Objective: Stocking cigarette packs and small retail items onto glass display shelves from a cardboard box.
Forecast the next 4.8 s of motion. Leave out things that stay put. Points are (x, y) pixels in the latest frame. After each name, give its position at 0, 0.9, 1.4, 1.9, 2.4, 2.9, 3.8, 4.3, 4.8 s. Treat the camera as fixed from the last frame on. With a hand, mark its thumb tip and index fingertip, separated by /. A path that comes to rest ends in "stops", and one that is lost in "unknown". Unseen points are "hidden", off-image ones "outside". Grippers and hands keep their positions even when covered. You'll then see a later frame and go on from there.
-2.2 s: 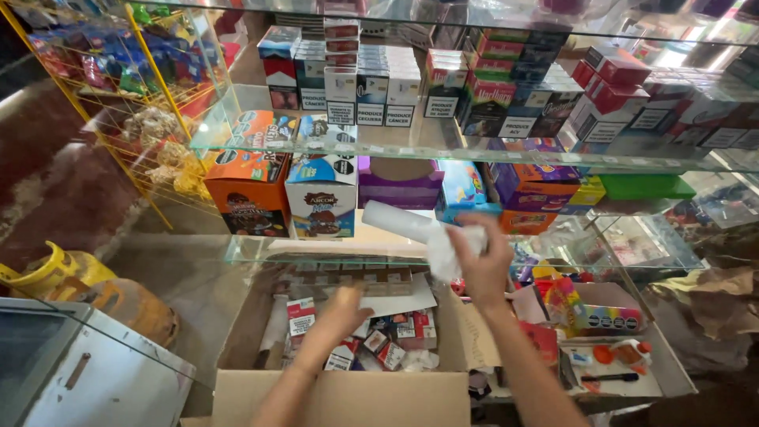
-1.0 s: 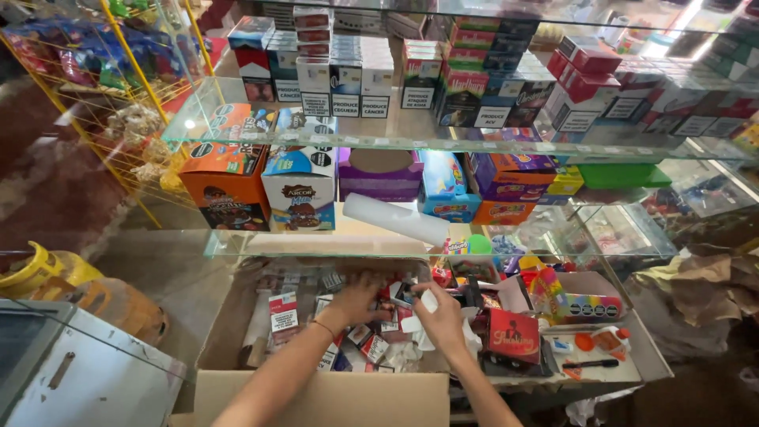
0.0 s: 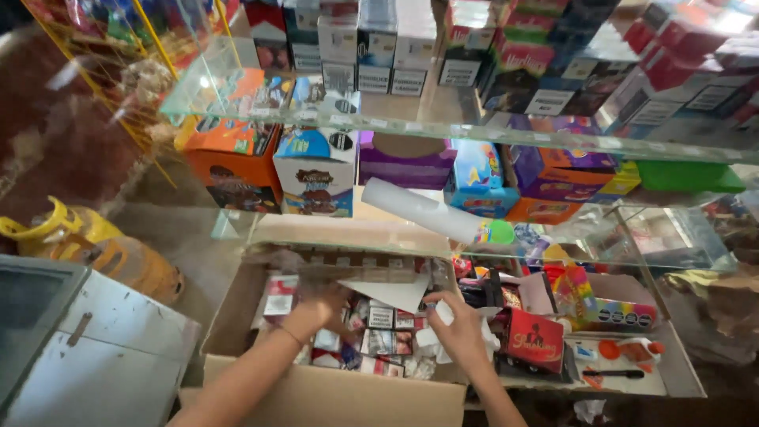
white wiping tissue: (438, 323) (437, 315) (432, 316) (449, 301) (451, 260) (454, 250) (440, 213) (446, 273) (447, 229)
white and red Chesterfield cigarette pack: hidden (370, 281) (372, 276) (443, 246) (443, 270) (437, 260) (431, 237) (427, 224) (429, 235)
white paperboard sheet: (391, 291) (409, 294) (413, 291) (396, 295) stops
left hand: (355, 344)/(349, 290) (362, 294)/(372, 266) (377, 290)/(386, 265) (438, 226)/(457, 240) (453, 241)/(467, 239) (437, 226)/(457, 228) (425, 226)/(452, 214) (402, 216)/(434, 206) (419, 224)/(443, 225)
right hand: (430, 307)/(424, 302) (426, 299)/(423, 296) (417, 308)/(426, 297) (447, 299)/(452, 284) (459, 286)/(441, 245) (450, 258)/(441, 226) (421, 240)/(435, 200) (454, 295)/(458, 263) (449, 256)/(449, 226)

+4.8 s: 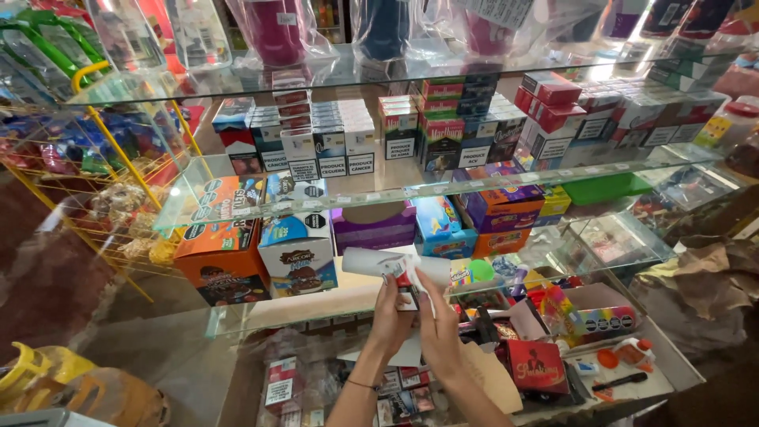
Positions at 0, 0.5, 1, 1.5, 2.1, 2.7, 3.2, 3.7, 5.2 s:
white wiping tissue: (414, 273) (472, 326) (621, 241) (704, 126) hidden hidden (638, 213) (562, 302) (437, 297)
white and red Chesterfield cigarette pack: (401, 282) (421, 297) (581, 220) (702, 90) (656, 80) (646, 84) (637, 86) stops
pink and green Marlboro cigarette pack: hidden hidden hidden hidden hidden hidden (372, 380) hidden (409, 296)
left hand: (391, 275)/(412, 272) (417, 285)/(419, 282) (461, 323)/(450, 284) (457, 320)/(457, 303) (443, 366)/(440, 353) (393, 401)/(391, 382) (363, 390)/(363, 384) (361, 385)/(369, 372) (385, 294)/(414, 271)
right hand: (420, 296)/(416, 270) (477, 296)/(457, 296) (597, 236)/(612, 223) (706, 100)/(711, 77) (668, 80)/(664, 67) (672, 85)/(657, 83) (642, 220)/(639, 182) (566, 310)/(561, 289) (438, 336)/(419, 304)

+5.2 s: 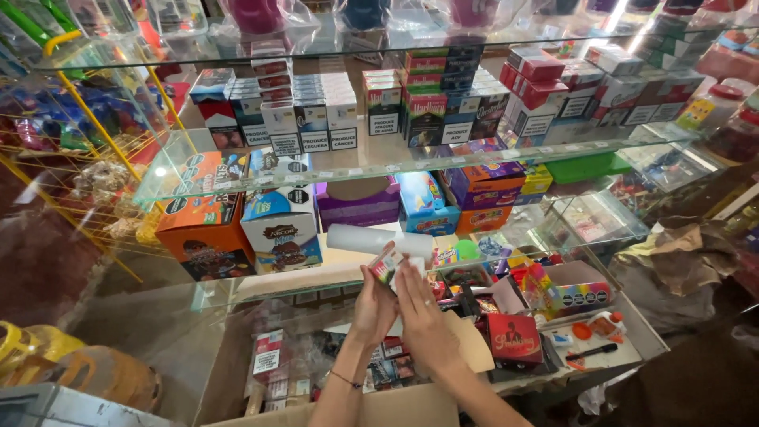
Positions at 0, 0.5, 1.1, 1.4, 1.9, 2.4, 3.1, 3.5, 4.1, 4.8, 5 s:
white wiping tissue: (415, 268) (395, 258) (396, 253) (381, 278) (410, 301) (384, 266) (402, 296) (457, 210) (467, 151) stops
pink and green Marlboro cigarette pack: (388, 268) (388, 277) (388, 287) (385, 283) (382, 277) (389, 257) (398, 274) (380, 257) (390, 114) stops
left hand: (365, 265)/(394, 244) (383, 284)/(404, 258) (371, 270)/(403, 260) (371, 270)/(396, 259) (377, 267)/(383, 263) (348, 270)/(397, 262) (382, 265)/(421, 274) (364, 246)/(386, 238) (377, 134)/(377, 88) (380, 143)/(358, 85) (380, 149)/(360, 89)
right hand: (416, 306)/(397, 275) (410, 282)/(381, 268) (407, 277)/(396, 250) (400, 303)/(373, 284) (431, 320)/(409, 298) (392, 300)/(367, 275) (413, 317)/(391, 312) (468, 237)/(443, 229) (478, 173)/(461, 154) stops

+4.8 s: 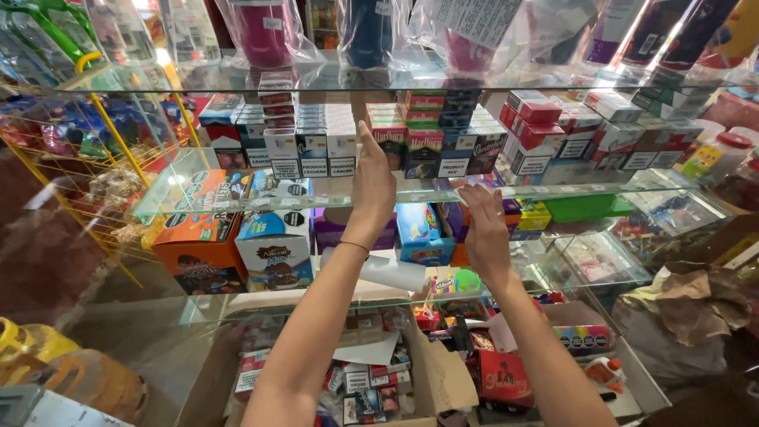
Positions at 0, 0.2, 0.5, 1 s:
left hand: (377, 175)/(359, 119) (377, 181)/(359, 124) (387, 251)/(398, 244) (345, 377)/(345, 380)

